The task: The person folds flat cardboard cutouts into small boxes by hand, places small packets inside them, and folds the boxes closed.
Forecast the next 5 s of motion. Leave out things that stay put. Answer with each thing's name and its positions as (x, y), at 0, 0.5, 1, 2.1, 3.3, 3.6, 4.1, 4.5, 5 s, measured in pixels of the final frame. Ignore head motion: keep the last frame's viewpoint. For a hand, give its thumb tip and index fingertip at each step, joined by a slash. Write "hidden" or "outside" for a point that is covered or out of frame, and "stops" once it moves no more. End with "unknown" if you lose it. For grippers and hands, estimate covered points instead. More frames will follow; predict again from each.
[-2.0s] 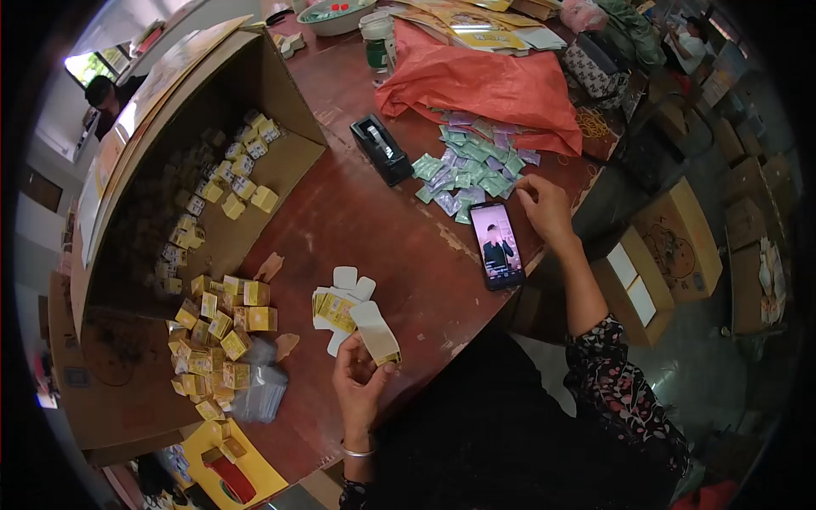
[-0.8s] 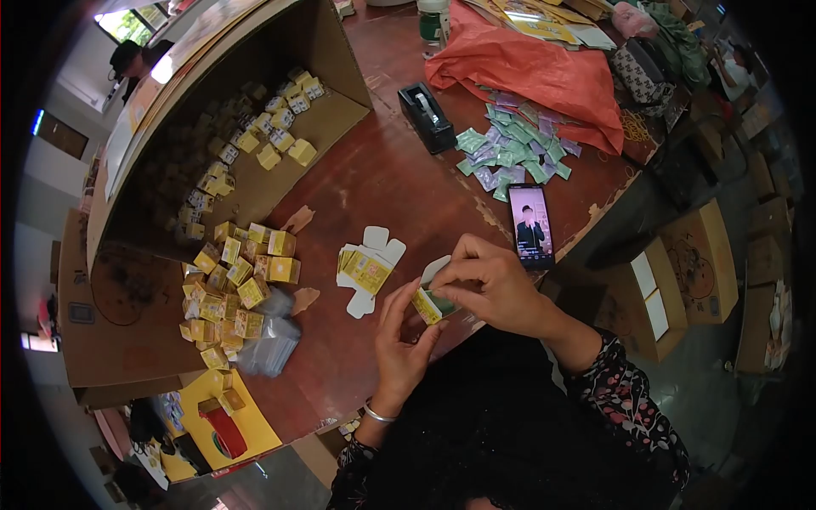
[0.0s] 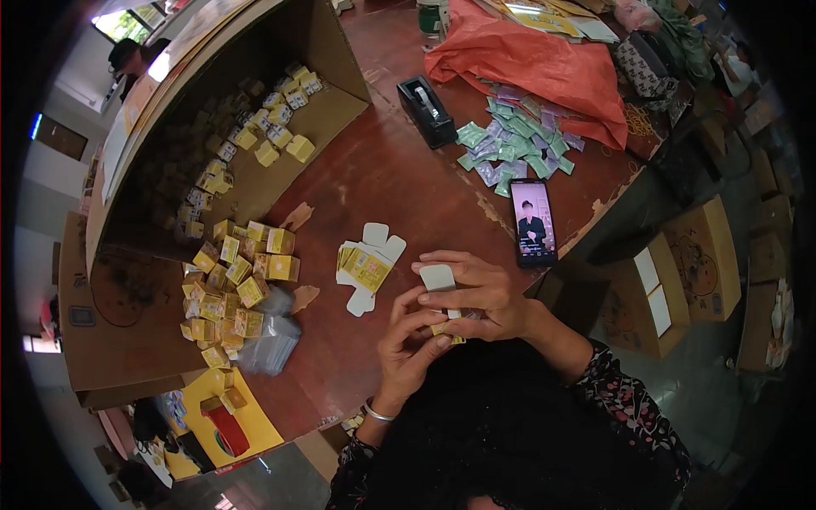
small yellow cardboard box: (369, 269) (369, 269) (369, 269) (369, 269) (368, 262) (368, 263) (371, 270) (387, 289) (424, 318)
left hand: (447, 339)/(440, 313) (439, 327)/(409, 302) (440, 328)/(415, 298) (438, 326)/(429, 310) (376, 278)/(355, 257) (379, 285)/(359, 260) (373, 280)/(346, 253) (378, 290)/(373, 282) (426, 345)/(419, 293)
right hand: (443, 330)/(424, 295) (438, 323)/(424, 302) (438, 306)/(424, 293) (441, 319)/(435, 311) (421, 271)/(415, 258) (413, 274)/(405, 262) (415, 275)/(407, 262) (410, 287)/(405, 271) (438, 312)/(435, 308)

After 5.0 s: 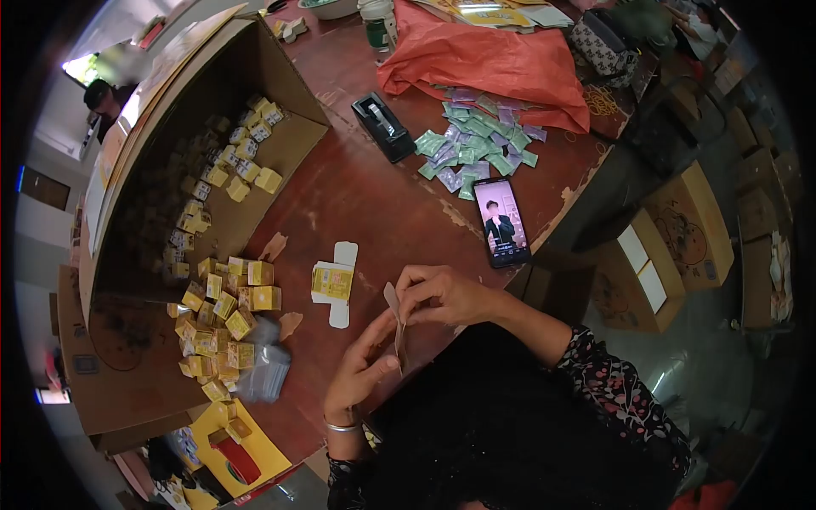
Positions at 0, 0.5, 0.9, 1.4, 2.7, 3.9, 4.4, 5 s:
small yellow cardboard box: (399, 331) (398, 331) (408, 340) (407, 337) (406, 331) (371, 327) (373, 337) (383, 336)
left hand: (401, 358)/(391, 308) (403, 343)/(368, 293) (405, 351)/(391, 319) (409, 352)/(395, 319) (424, 356)/(412, 331) (397, 337)/(373, 336) (399, 352)/(373, 337) (398, 349)/(379, 335)
right hand: (411, 324)/(406, 321) (418, 343)/(387, 303) (413, 353)/(379, 309) (417, 353)/(388, 296) (411, 344)/(387, 316) (382, 329)/(374, 323) (399, 354)/(374, 316) (397, 344)/(390, 320)

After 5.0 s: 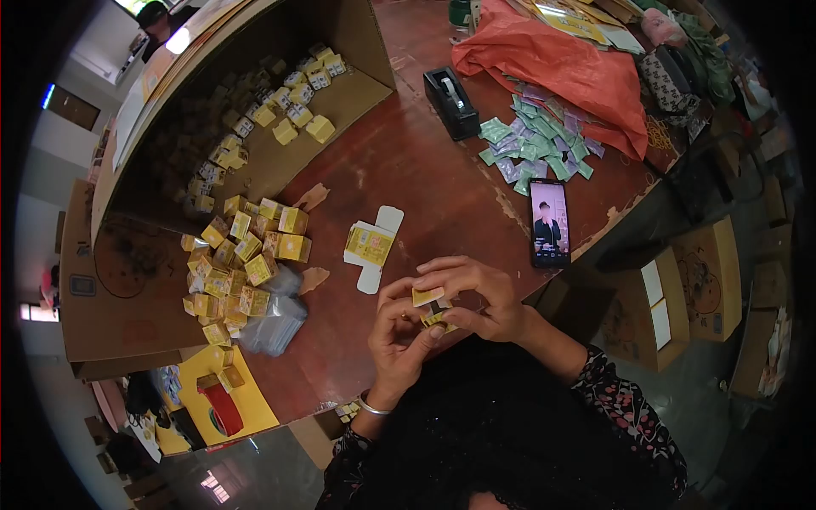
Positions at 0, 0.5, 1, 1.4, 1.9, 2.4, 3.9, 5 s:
small yellow cardboard box: (435, 310) (435, 308) (440, 311) (438, 312) (433, 304) (437, 298) (419, 296) (437, 303)
small green packet: hidden hidden hidden hidden hidden hidden (464, 229) (437, 295)
left hand: (439, 327)/(422, 308) (437, 323)/(408, 295) (443, 322)/(417, 289) (441, 319)/(413, 288) (445, 315)/(416, 261) (451, 321)/(400, 239) (428, 312)/(400, 272) (440, 324)/(412, 279)
right hand: (445, 321)/(442, 295) (437, 314)/(444, 299) (442, 297)/(447, 290) (447, 313)/(456, 307) (454, 310)/(446, 295) (464, 308)/(440, 265) (472, 233)/(464, 215) (466, 326)/(444, 272)

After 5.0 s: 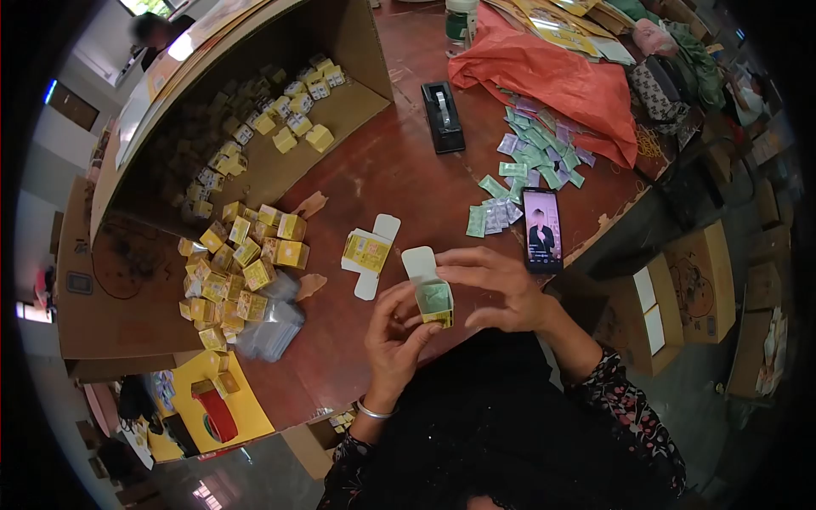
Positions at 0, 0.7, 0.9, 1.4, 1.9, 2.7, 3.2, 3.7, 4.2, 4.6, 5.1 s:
small yellow cardboard box: (435, 305) (444, 315) (440, 315) (441, 310) (444, 313) (418, 297) (274, 253) hidden hidden hidden hidden
small yellow cardboard box: (369, 252) (369, 252) (369, 252) (369, 252) (369, 252) (369, 252) (369, 252) (373, 258) (403, 279) (429, 303) (428, 309)
left hand: (438, 326)/(410, 282) (443, 328)/(419, 308) (438, 324)/(414, 302) (446, 321)/(423, 294) (450, 325)/(423, 294) (419, 311)/(414, 303) (322, 257)/(299, 237) (373, 263)/(350, 253) (393, 285)/(388, 278) (427, 323)/(421, 304) (432, 320)/(404, 284)
right hand: (463, 326)/(442, 273) (441, 326)/(432, 301) (441, 323)/(430, 305) (445, 304)/(439, 290) (445, 302)/(449, 298) (448, 319)/(432, 294) (459, 274)/(452, 264) (443, 280)/(434, 270) (427, 274)/(424, 262) (447, 296)/(445, 291) (459, 313)/(444, 264)

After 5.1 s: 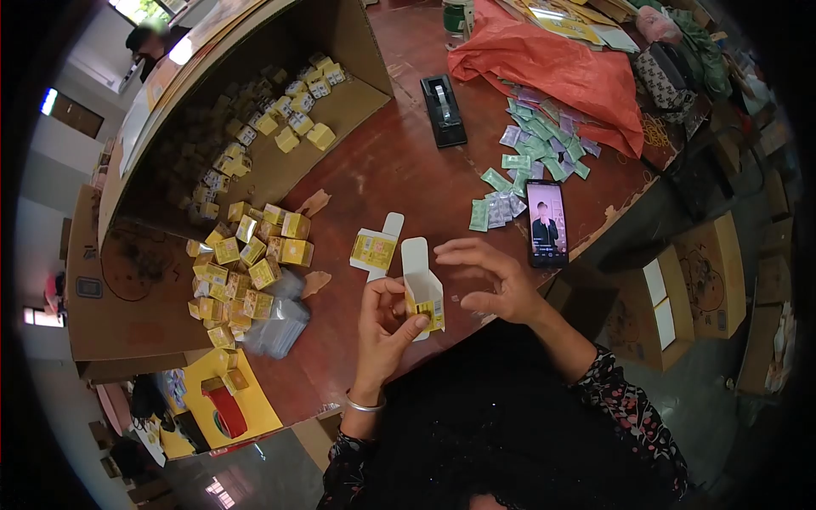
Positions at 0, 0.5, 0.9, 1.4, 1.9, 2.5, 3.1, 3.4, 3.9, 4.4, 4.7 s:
small yellow cardboard box: (426, 306) (445, 319) (444, 318) (435, 311) (437, 310) (436, 305) (407, 287) (419, 293) (424, 283) (427, 289) (441, 302)
small green packet: (479, 215) (479, 215) (479, 215) (479, 215) (479, 215) (479, 215) (479, 215) (475, 217) (441, 263) (427, 287) (440, 300)
left hand: (430, 317)/(403, 281) (445, 332)/(442, 306) (439, 327)/(426, 309) (436, 322)/(411, 297) (438, 325)/(421, 297) (444, 320)/(434, 295) (413, 302)/(387, 267) (425, 309)/(403, 273) (432, 302)/(411, 269) (432, 309)/(406, 268) (442, 323)/(432, 287)
right hand: (458, 310)/(442, 261) (448, 326)/(431, 287) (449, 312)/(431, 294) (441, 319)/(435, 300) (442, 306)/(443, 298) (452, 314)/(448, 299) (451, 269)/(453, 243) (476, 225)/(479, 204) (453, 256)/(452, 245) (451, 274)/(431, 249) (446, 333)/(424, 274)

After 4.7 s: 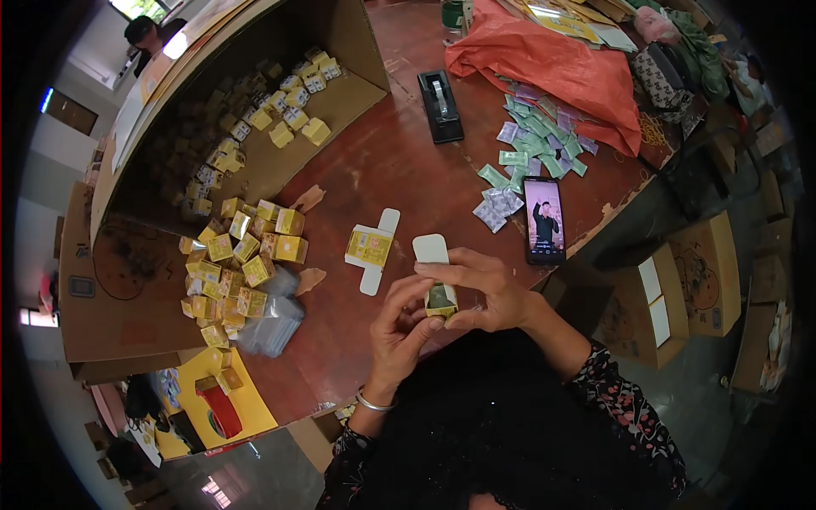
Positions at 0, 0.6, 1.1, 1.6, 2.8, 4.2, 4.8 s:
left hand: (440, 321)/(430, 284) (447, 328)/(444, 308) (446, 318)/(441, 300) (437, 302)/(424, 300) (449, 329)/(440, 307) (444, 318)/(428, 293) (446, 313)/(424, 280)
right hand: (445, 331)/(422, 271) (449, 326)/(434, 273) (457, 291)/(449, 276) (438, 292)/(426, 274) (446, 328)/(433, 292) (449, 309)/(444, 294) (469, 311)/(464, 286)

